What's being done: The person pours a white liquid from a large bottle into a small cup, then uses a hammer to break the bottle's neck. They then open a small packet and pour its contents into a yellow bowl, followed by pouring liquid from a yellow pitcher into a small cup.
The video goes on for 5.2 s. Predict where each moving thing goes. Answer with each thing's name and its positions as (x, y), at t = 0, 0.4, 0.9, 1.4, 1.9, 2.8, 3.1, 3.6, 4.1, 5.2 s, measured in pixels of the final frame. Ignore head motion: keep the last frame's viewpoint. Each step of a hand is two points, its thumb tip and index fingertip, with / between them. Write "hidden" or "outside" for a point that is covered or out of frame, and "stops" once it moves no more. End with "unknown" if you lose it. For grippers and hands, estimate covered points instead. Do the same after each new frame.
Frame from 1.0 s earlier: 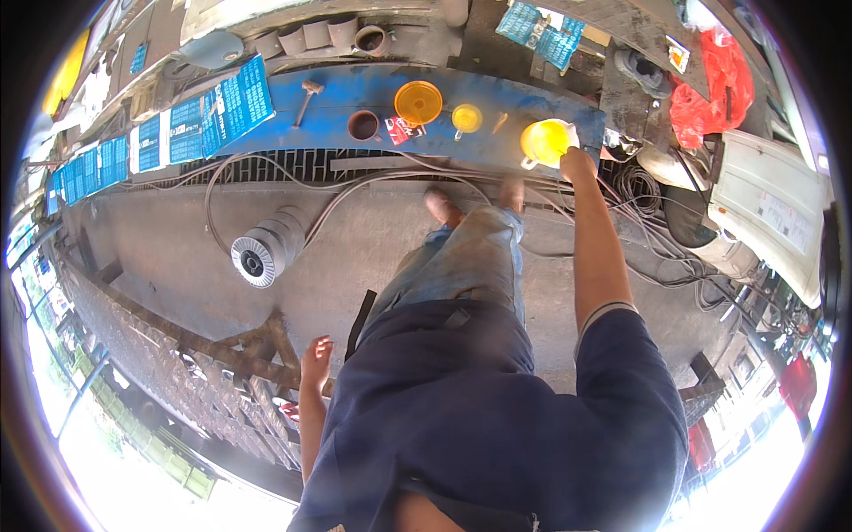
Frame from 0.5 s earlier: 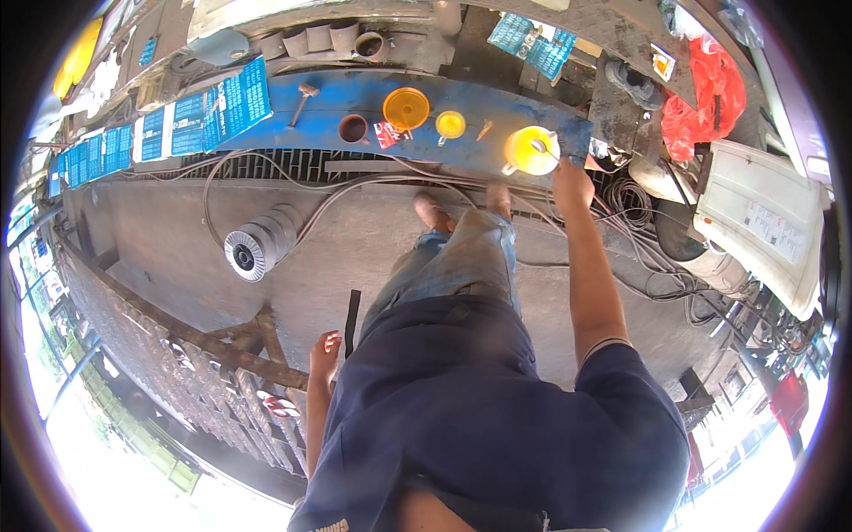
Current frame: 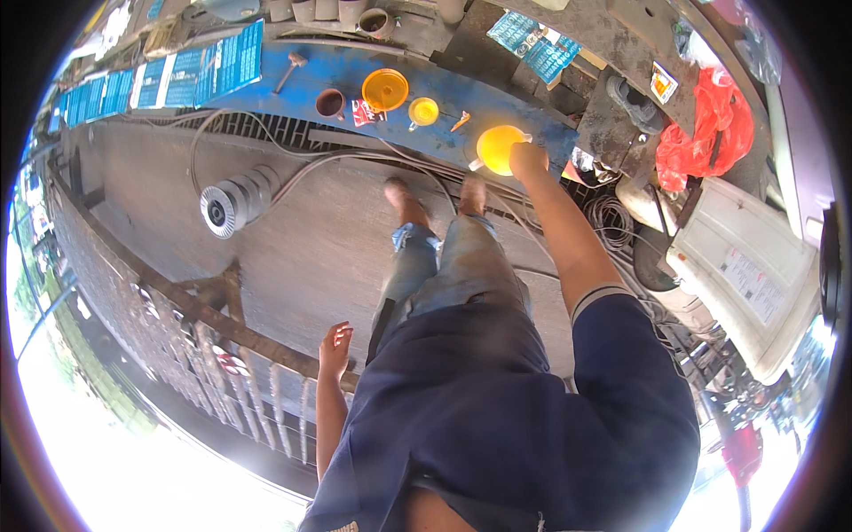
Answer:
metal spoon: (517, 155) (516, 158) (519, 153) (522, 149) (521, 149) (546, 144) (593, 122) (664, 92) hidden hidden
small clear glass mug: (423, 112) (423, 112) (423, 112) (423, 112) (423, 112) (423, 112) (423, 112) (423, 112) (423, 115) (333, 162)
left hand: (348, 331)/(347, 325) (380, 362)/(378, 357) (374, 344)/(373, 338) (395, 352)/(394, 348) (316, 299)/(318, 294) (287, 240)/(290, 238) (305, 232)/(306, 227) (382, 176)/(379, 170) (417, 136)/(413, 134) (328, 165)/(322, 172)
right hand: (517, 158)/(517, 157) (530, 169)/(532, 166) (518, 146)/(521, 148) (533, 152)/(540, 152) (523, 163)/(528, 162) (547, 171)/(549, 171) (641, 106)/(632, 96) (653, 116)/(648, 119) (492, 213)/(493, 212) (488, 200)/(493, 198)

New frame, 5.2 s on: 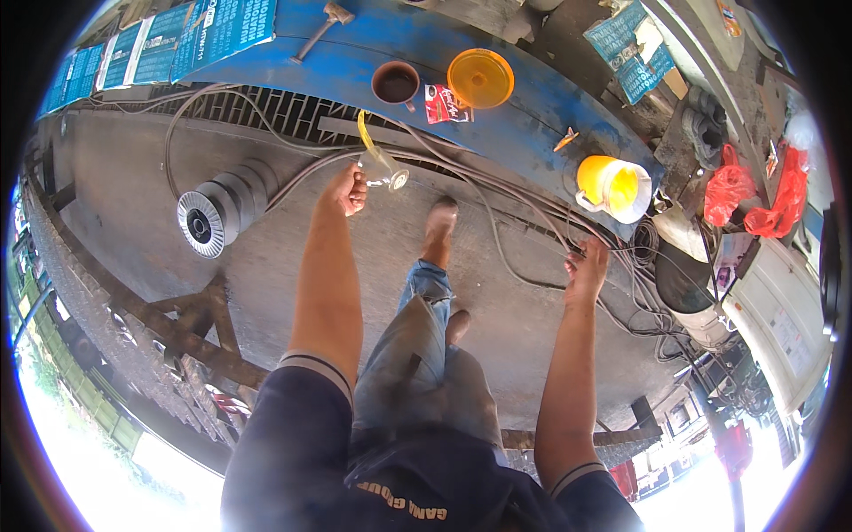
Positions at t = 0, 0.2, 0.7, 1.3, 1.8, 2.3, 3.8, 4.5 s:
small clear glass mug: (385, 170) (377, 155) (408, 221) (393, 246) (539, 360) (556, 499) (566, 531) (637, 501)
plastic pitcher of yellow drink: (614, 188) (614, 188) (614, 188) (608, 203) (585, 359) (563, 491) outside (637, 489)
left hand: (363, 170)/(355, 180) (365, 167)/(356, 176) (391, 234)/(384, 234) (373, 259)/(367, 263) (491, 333)/(476, 328) (537, 472)/(534, 462) (555, 503)/(556, 493) (615, 461)/(608, 447)
right hand: (588, 243)/(590, 239) (593, 231)/(598, 226) (597, 208)/(587, 203) (601, 225)/(584, 234) (588, 384)/(575, 382) (564, 503)/(564, 492) outside (640, 507)/(637, 499)

